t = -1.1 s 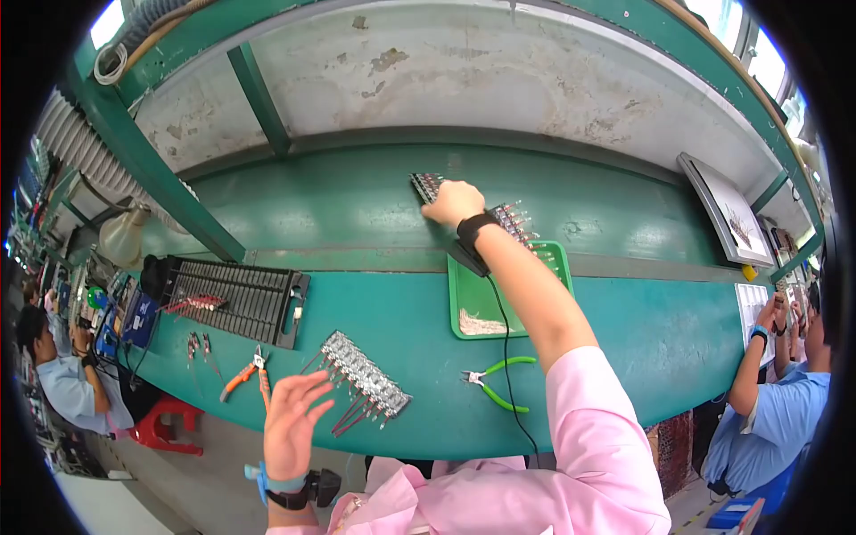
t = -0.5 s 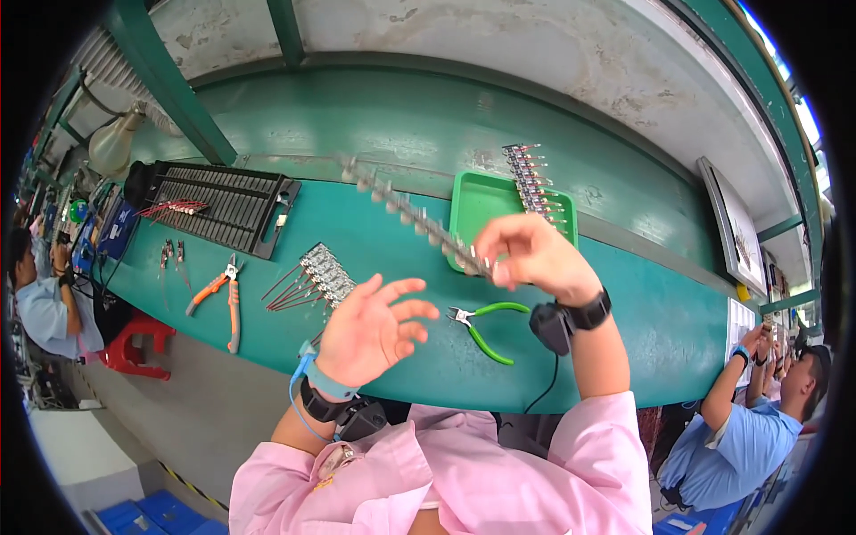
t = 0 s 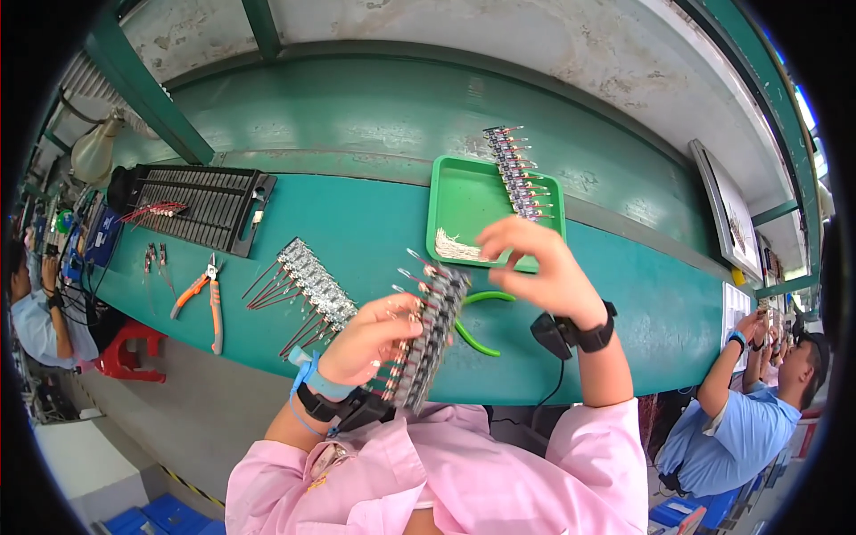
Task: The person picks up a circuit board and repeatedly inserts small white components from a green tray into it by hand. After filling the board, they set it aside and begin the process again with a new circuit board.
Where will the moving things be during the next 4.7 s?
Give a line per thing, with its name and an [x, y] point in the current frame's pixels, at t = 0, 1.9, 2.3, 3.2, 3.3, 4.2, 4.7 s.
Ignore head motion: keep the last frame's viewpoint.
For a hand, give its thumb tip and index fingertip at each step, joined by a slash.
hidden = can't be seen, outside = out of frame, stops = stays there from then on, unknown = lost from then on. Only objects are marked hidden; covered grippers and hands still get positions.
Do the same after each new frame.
black circuit board strip with red wires: [427, 337] [450, 254] [452, 255] [422, 242] [424, 243] [443, 255] [444, 254]
left hand: [417, 318]/[432, 315] [448, 249]/[438, 227] [451, 250]/[439, 228] [414, 226]/[404, 207] [415, 227]/[405, 208] [441, 244]/[430, 224] [442, 244]/[429, 223]

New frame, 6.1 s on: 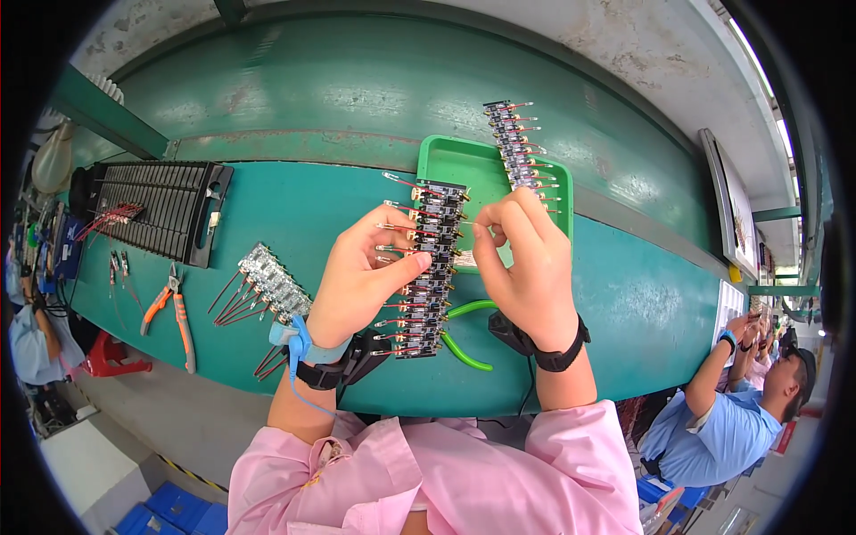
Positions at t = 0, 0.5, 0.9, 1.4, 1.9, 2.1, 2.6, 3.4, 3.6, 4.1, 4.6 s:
black circuit board strip with red wires: [431, 269] [431, 269] [434, 274] [429, 270] [430, 266] [430, 266] [432, 267] [429, 278] [408, 253] [413, 254] [428, 264]
small white pin component: [468, 222] [470, 219] [472, 215] [491, 211] [461, 235] [462, 234] [460, 236] hidden hidden hidden hidden
right hand: [489, 227]/[491, 225] [489, 222]/[491, 220] [489, 220]/[491, 218] [502, 218]/[509, 214] [480, 240]/[482, 236] [482, 238]/[484, 234] [483, 241]/[482, 236] [481, 227]/[484, 221] [463, 248]/[462, 235] [466, 243]/[463, 241] [476, 242]/[480, 237]

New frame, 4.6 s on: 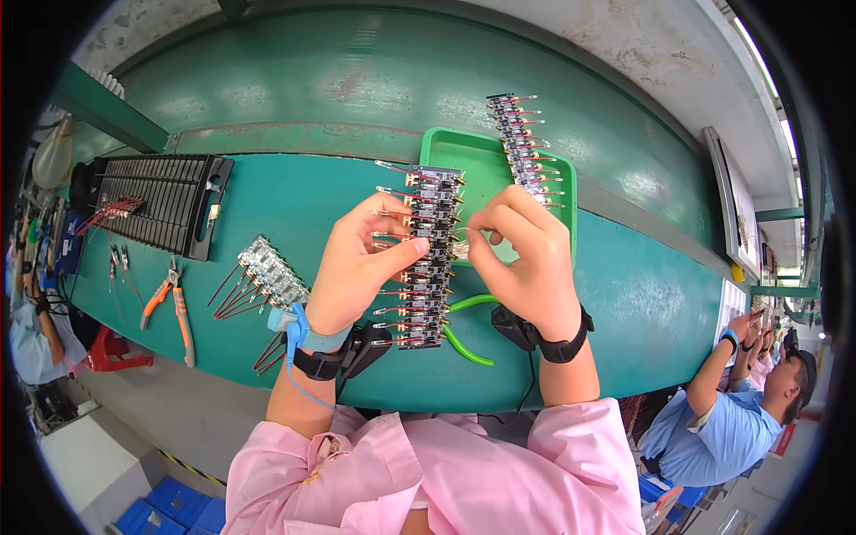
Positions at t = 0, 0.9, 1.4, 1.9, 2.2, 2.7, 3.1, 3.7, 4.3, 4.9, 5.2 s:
black circuit board strip with red wires: [429, 257] [427, 255] [427, 255] [428, 255] [431, 260] [425, 255] [411, 241] [391, 231] [421, 249] stops
small white pin component: hidden hidden hidden hidden hidden hidden hidden [455, 233] [454, 248] stops
left hand: [426, 242]/[410, 215] [423, 240]/[407, 212] [424, 242]/[408, 213] [426, 241]/[410, 213] [428, 243]/[411, 215] [422, 240]/[405, 212] [408, 223]/[395, 198] [378, 207]/[365, 187] [417, 233]/[402, 205] [417, 235]/[407, 208] [424, 237]/[405, 212]
right hand: [478, 235]/[482, 230] [478, 248]/[481, 243] [478, 250]/[480, 245] [478, 247]/[480, 244] [477, 239]/[479, 236] [490, 227]/[490, 223] [466, 242]/[463, 232] [471, 234]/[471, 232] [476, 254]/[479, 249] stops

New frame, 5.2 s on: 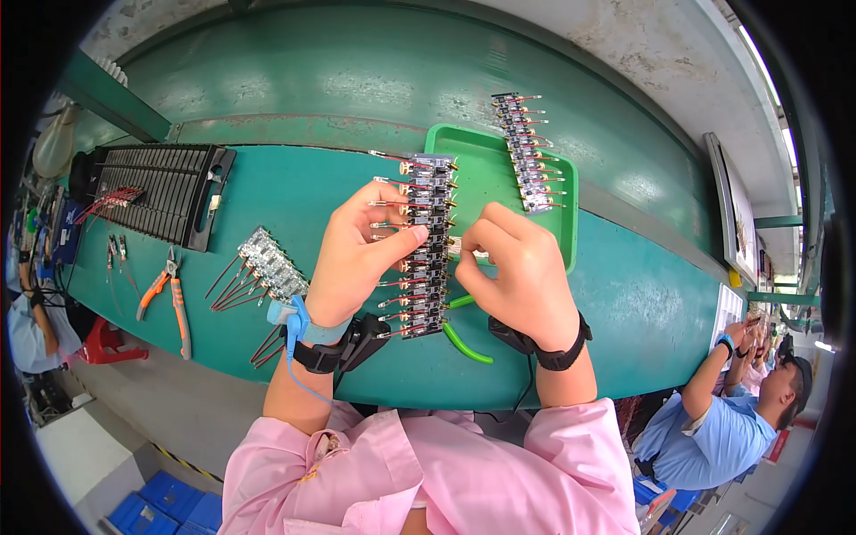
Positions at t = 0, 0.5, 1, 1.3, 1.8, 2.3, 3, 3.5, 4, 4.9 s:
black circuit board strip with red wires: [427, 245] [429, 245] [430, 247] [430, 248] [417, 243] [411, 235] [418, 238] [418, 239] [422, 242] [426, 244]
left hand: [426, 231]/[408, 206] [428, 231]/[411, 206] [430, 233]/[413, 207] [428, 231]/[412, 207] [411, 223]/[398, 201] [405, 216]/[391, 194] [412, 214]/[397, 194] [409, 210]/[400, 196] [414, 214]/[404, 200] [421, 218]/[409, 203]
right hand: [475, 252]/[481, 248] [472, 255]/[479, 251] [472, 255]/[479, 251] [476, 245]/[479, 242] [471, 231]/[473, 222] [462, 239]/[463, 234] [484, 226]/[484, 225] [476, 233]/[477, 230] [483, 240]/[488, 238] [493, 234]/[495, 231]

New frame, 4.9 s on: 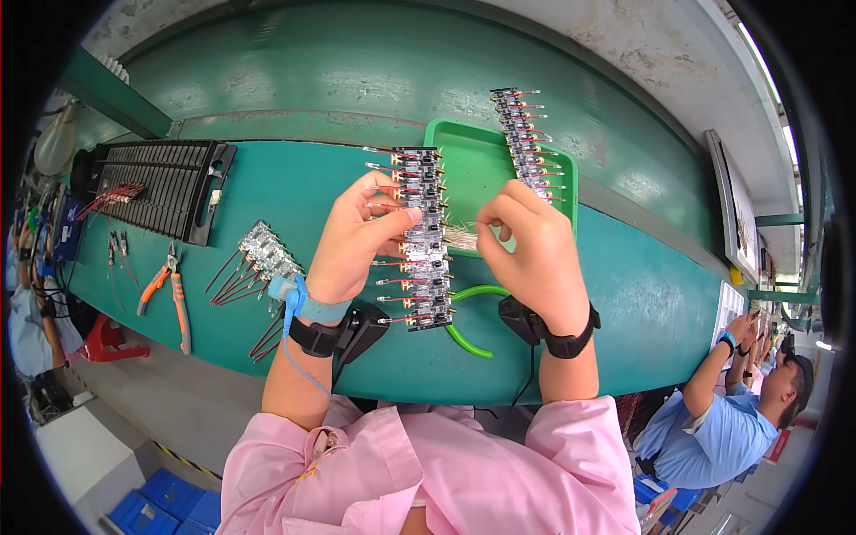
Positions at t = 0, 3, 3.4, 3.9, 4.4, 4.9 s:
black circuit board strip with red wires: [425, 237] hidden [422, 234] [421, 235] [409, 222] [407, 220]
small white pin component: [469, 223] [452, 251] [449, 252] hidden hidden hidden
right hand: [492, 226]/[494, 223] [477, 257]/[476, 250] [471, 259]/[472, 252] [468, 245]/[467, 238] [464, 232]/[461, 225] [473, 239]/[465, 231]

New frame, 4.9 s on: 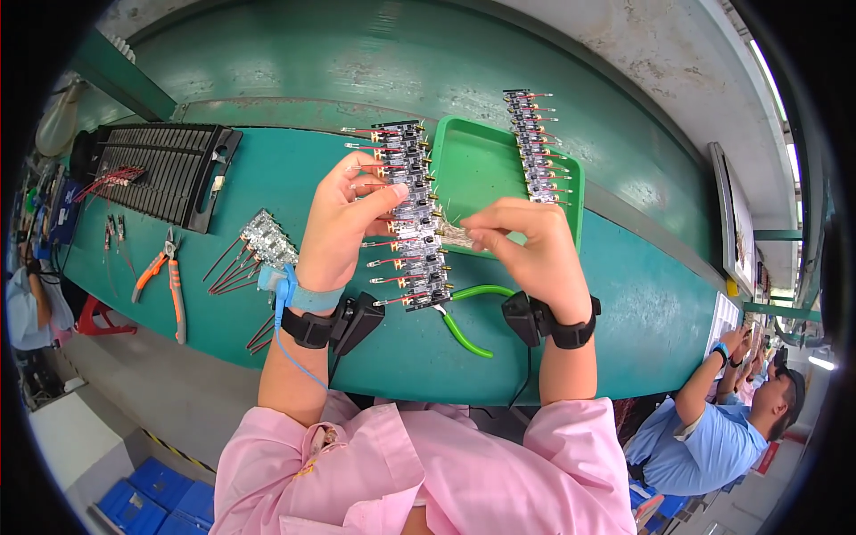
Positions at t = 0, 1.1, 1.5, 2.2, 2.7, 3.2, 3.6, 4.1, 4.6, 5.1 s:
small white pin component: [464, 231] [449, 258] [451, 259] [450, 257] [449, 250] hidden hidden hidden hidden hidden
small white pin component: hidden hidden hidden hidden hidden hidden hidden [470, 247] [457, 275] [463, 281]
right hand: [480, 238]/[472, 230] [467, 259]/[466, 255] [471, 260]/[469, 255] [475, 259]/[469, 252] [469, 251]/[469, 244] [469, 233]/[467, 225] [477, 228]/[472, 223] [488, 253]/[489, 247] [479, 280]/[480, 274] [485, 284]/[487, 276]

